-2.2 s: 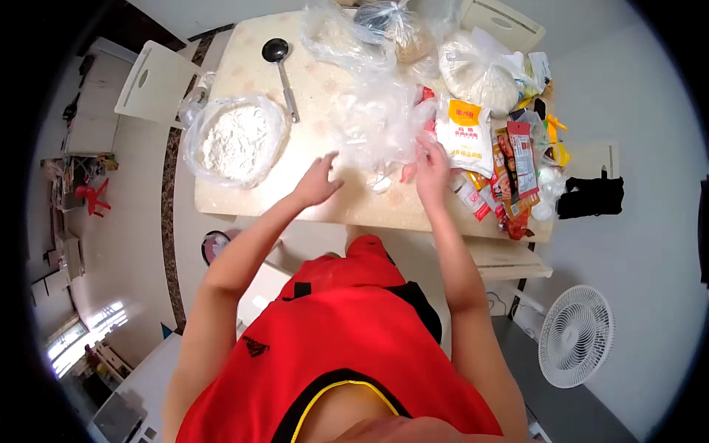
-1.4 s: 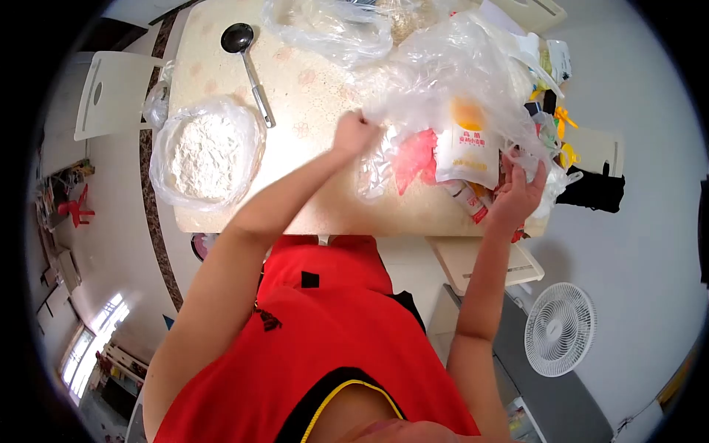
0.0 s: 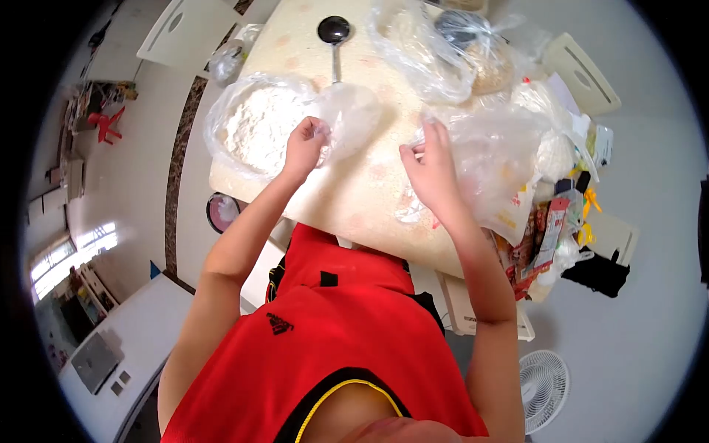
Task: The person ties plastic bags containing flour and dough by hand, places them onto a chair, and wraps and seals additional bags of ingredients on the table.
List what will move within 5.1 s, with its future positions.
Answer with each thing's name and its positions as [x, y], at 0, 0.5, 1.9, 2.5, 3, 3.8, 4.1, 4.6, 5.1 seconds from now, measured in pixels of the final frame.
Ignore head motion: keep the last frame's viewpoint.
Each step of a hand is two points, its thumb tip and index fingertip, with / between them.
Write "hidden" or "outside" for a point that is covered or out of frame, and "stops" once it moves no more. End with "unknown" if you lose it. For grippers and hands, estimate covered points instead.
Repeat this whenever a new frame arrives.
translucent white plastic flour bag: [261, 125] [261, 125] [261, 125] [261, 125] [262, 126] [234, 125] [240, 124] [251, 132] [237, 130]
small clear plastic bag: [348, 119] [339, 148] [351, 169] [345, 161] [350, 157] stops
left hand: [325, 134]/[325, 130] [322, 169]/[324, 165] [327, 144]/[329, 157] [323, 174]/[332, 153] [220, 135]/[209, 133] [181, 129]/[188, 122] [179, 124]/[188, 121] [194, 163]/[200, 152] [188, 152]/[190, 141]
right hand: [405, 148]/[422, 121] [361, 151]/[367, 141] [385, 164]/[389, 154] [360, 181]/[357, 147] [290, 116]/[320, 91] [269, 100]/[272, 92] [257, 133]/[291, 124] [256, 163]/[270, 158] [231, 157]/[242, 154]

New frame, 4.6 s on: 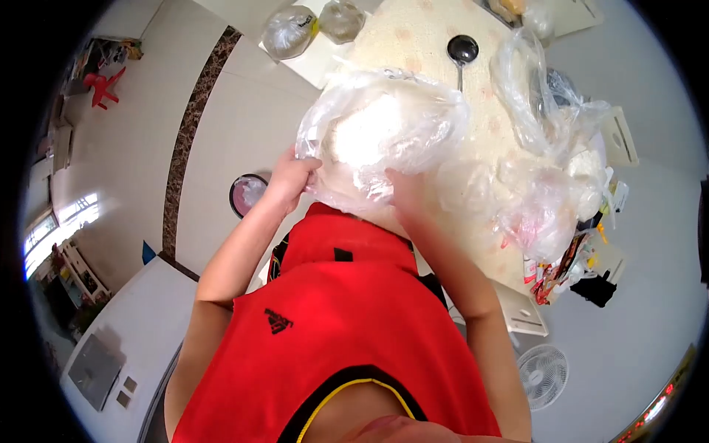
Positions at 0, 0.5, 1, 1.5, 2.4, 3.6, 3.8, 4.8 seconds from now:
translucent white plastic flour bag: [377, 136] [379, 136] [380, 141] [380, 150] [381, 153] [358, 149] [362, 152] [353, 139]
left hand: [318, 164]/[318, 149] [311, 147]/[308, 132] [316, 160]/[308, 134] [312, 150]/[315, 134] [311, 146]/[301, 124] [312, 99]/[323, 93] [336, 82]/[345, 95] [336, 118]/[338, 120]
right hand: [386, 176]/[394, 171] [401, 179]/[403, 174] [413, 189]/[414, 191] [418, 208]/[423, 209] [455, 161]/[499, 142] [406, 112]/[402, 115] [403, 120]/[398, 127] [381, 108]/[379, 107]

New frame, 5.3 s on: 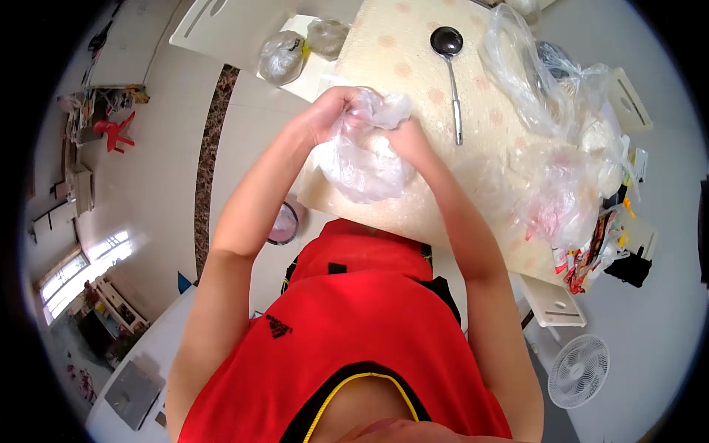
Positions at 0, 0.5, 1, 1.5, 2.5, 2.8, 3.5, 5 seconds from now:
translucent white plastic flour bag: [367, 150] [384, 132] [384, 126] [373, 120] [359, 131] [368, 136] [385, 173] [520, 217]
left hand: [362, 98]/[373, 101] [357, 104]/[371, 99] [367, 103]/[368, 100] [370, 99]/[371, 93] [336, 134]/[327, 137] [355, 115]/[364, 113] [374, 196]/[387, 144] [461, 205]/[457, 208]
right hand: [378, 123]/[382, 116] [409, 108]/[410, 106] [410, 110]/[411, 104] [369, 109]/[379, 86] [396, 105]/[397, 104] [359, 131]/[367, 106] [371, 154]/[369, 155] [495, 206]/[494, 197]

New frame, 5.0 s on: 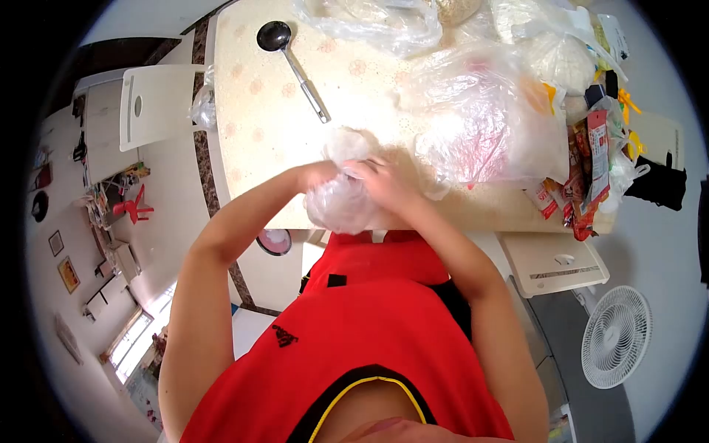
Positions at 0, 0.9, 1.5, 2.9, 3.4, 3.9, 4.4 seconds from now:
translucent white plastic flour bag: [343, 186] [393, 140] [376, 130] [284, 243] stops
small clear plastic bag: [412, 172] [399, 144] [371, 147] [341, 193] [320, 203] [300, 211] [304, 203]
left hand: [349, 182]/[353, 185] [379, 125]/[384, 148] [343, 144]/[342, 146] [313, 190]/[313, 194] [295, 204]/[294, 205] [289, 209]/[288, 194] [276, 197]/[274, 190]
right hand: [364, 174]/[353, 165] [373, 180]/[404, 136] [399, 146]/[411, 135] [367, 204]/[379, 200] [347, 199]/[360, 175] [314, 191]/[314, 181] [322, 203]/[327, 192]

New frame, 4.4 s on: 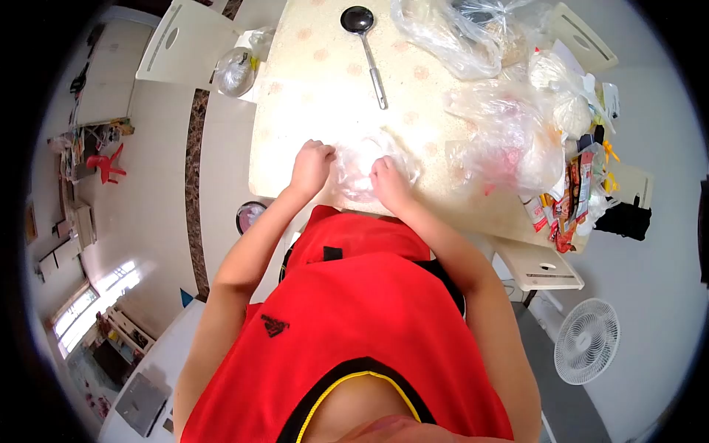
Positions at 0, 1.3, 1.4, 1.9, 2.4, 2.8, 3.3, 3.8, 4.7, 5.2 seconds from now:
translucent white plastic flour bag: [360, 168] [348, 170] [351, 170] [365, 169] [357, 161] [359, 165] [373, 164] [377, 164] [362, 161] [368, 153]
small clear plastic bag: [368, 167] [342, 171] [346, 167] [363, 167] [352, 162] [355, 164] [374, 167] [385, 171] [374, 170] [376, 188]
left hand: [333, 157]/[332, 150] [312, 149]/[309, 149] [308, 147]/[306, 147] [344, 157]/[349, 145] [323, 138]/[328, 140] [330, 148]/[333, 134] [349, 163]/[343, 154] [339, 161]/[332, 152] [346, 176]/[325, 143] [366, 168]/[365, 151]
right hand: [369, 177]/[377, 168] [374, 165]/[377, 156] [382, 170]/[387, 159] [380, 173]/[382, 169] [367, 166]/[402, 150] [393, 162]/[394, 144] [401, 160]/[411, 159] [421, 159]/[428, 148] [390, 150]/[389, 145] [358, 158]/[360, 137]

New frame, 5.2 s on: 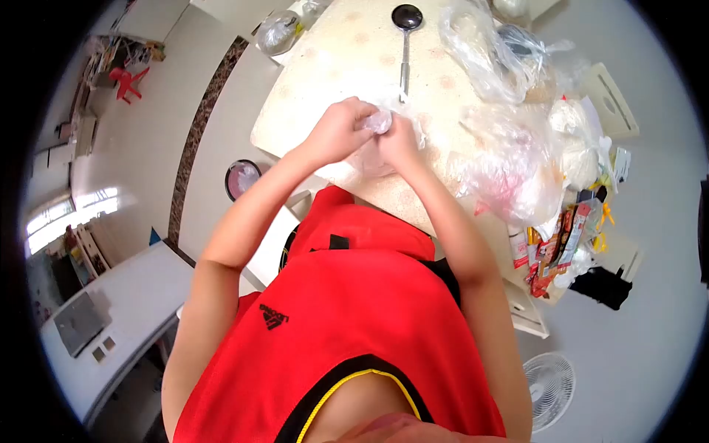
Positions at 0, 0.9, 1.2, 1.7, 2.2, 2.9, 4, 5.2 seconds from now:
translucent white plastic flour bag: [376, 127] [393, 134] [397, 132] [396, 124] [386, 129] [381, 130] [391, 128] [339, 80]
small clear plastic bag: [372, 155] [369, 155] [374, 154] [374, 152] [371, 154] [370, 155] [371, 161] [387, 136]
left hand: [370, 133]/[374, 118] [350, 156]/[335, 131] [348, 138]/[350, 136] [352, 129]/[346, 96] [353, 116]/[360, 116] [358, 132]/[352, 112] [352, 130]/[363, 109] [319, 80]/[343, 84]
right hand: [365, 128]/[373, 111] [416, 121]/[419, 118] [420, 116]/[424, 111] [425, 107]/[431, 111] [407, 137]/[416, 130] [393, 126]/[389, 116] [415, 141]/[403, 127] [421, 119]/[452, 96]

